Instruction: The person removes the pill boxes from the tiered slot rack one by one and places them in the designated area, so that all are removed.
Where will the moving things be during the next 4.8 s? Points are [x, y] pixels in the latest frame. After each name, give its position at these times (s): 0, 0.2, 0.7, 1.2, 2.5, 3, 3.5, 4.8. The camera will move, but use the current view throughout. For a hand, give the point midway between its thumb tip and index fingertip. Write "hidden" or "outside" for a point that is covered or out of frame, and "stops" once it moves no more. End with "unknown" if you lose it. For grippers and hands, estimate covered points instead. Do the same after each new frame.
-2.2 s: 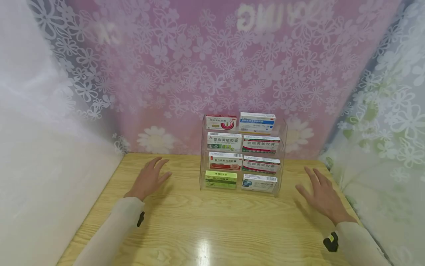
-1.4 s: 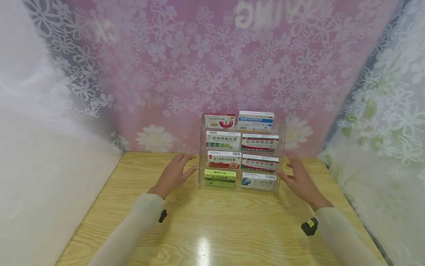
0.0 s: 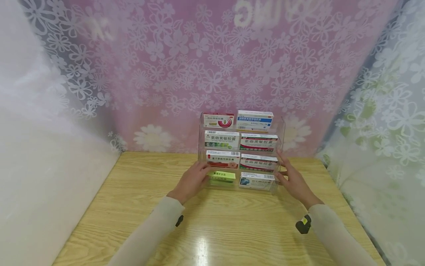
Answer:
lime green pill box: [220, 179] [220, 176] [202, 168] [162, 172] [137, 194] stops
left hand: [218, 173] [217, 171] [198, 162] [159, 165] [148, 178] [187, 171] [227, 174] [254, 176]

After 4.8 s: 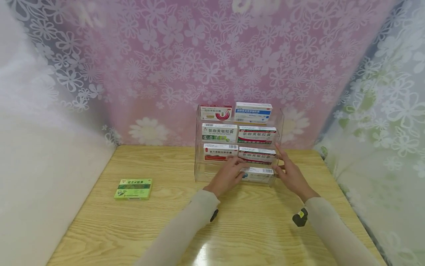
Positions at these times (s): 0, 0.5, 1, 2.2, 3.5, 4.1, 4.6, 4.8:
white pill box with blue figure: [256, 174] [256, 176] [243, 168] [172, 185] [163, 187] stops
left hand: [252, 169] [252, 171] [238, 164] [169, 176] [166, 184] [179, 155] [209, 149] [211, 148]

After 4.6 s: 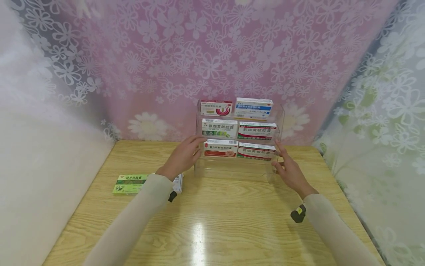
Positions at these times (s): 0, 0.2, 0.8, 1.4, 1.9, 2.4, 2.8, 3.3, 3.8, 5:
white and red pill box with round emblem: [220, 149] [220, 149] [222, 149] [200, 144] [152, 174] [126, 205] [123, 202] [124, 203] [128, 204] [128, 204]
left hand: [209, 145] [211, 144] [214, 144] [190, 138] [142, 164] [118, 192] [116, 189] [120, 189] [132, 171] [232, 145]

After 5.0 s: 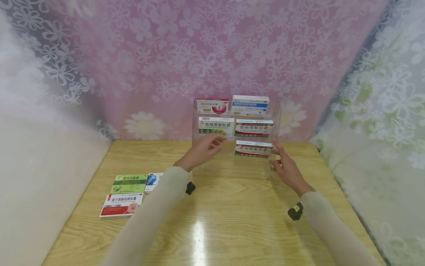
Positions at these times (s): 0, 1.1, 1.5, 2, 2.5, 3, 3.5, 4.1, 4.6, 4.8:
white pill box with red and green bands: [253, 149] [242, 147] [210, 152] [178, 178] [161, 205] [160, 204] [160, 203] stops
left hand: [229, 143] [235, 142] [202, 148] [169, 173] [156, 194] [158, 188] [161, 189] [161, 187] [173, 157] [184, 143]

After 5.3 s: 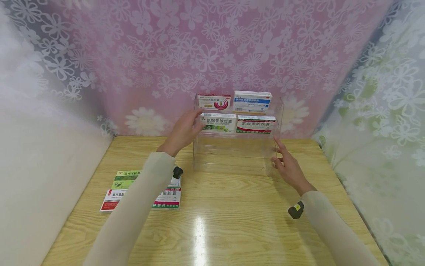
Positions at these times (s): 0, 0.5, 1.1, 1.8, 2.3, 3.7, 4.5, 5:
white pill box with green pictures: [218, 123] [220, 124] [220, 117] [205, 183] [199, 198] stops
left hand: [209, 117] [212, 117] [209, 114] [199, 173] [196, 188] [199, 192] [229, 128] [243, 121]

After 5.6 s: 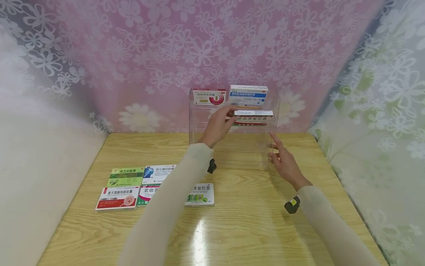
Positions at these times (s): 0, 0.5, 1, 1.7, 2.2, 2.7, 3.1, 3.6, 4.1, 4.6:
white pill box with red and green bands: [253, 118] [224, 123] [171, 156] [121, 208] [110, 223] [111, 222] [111, 221] [118, 221] [118, 221] hidden
left hand: [242, 114] [213, 117] [161, 149] [111, 194] [100, 206] [105, 204] [109, 203] [128, 156] [170, 111] [194, 91]

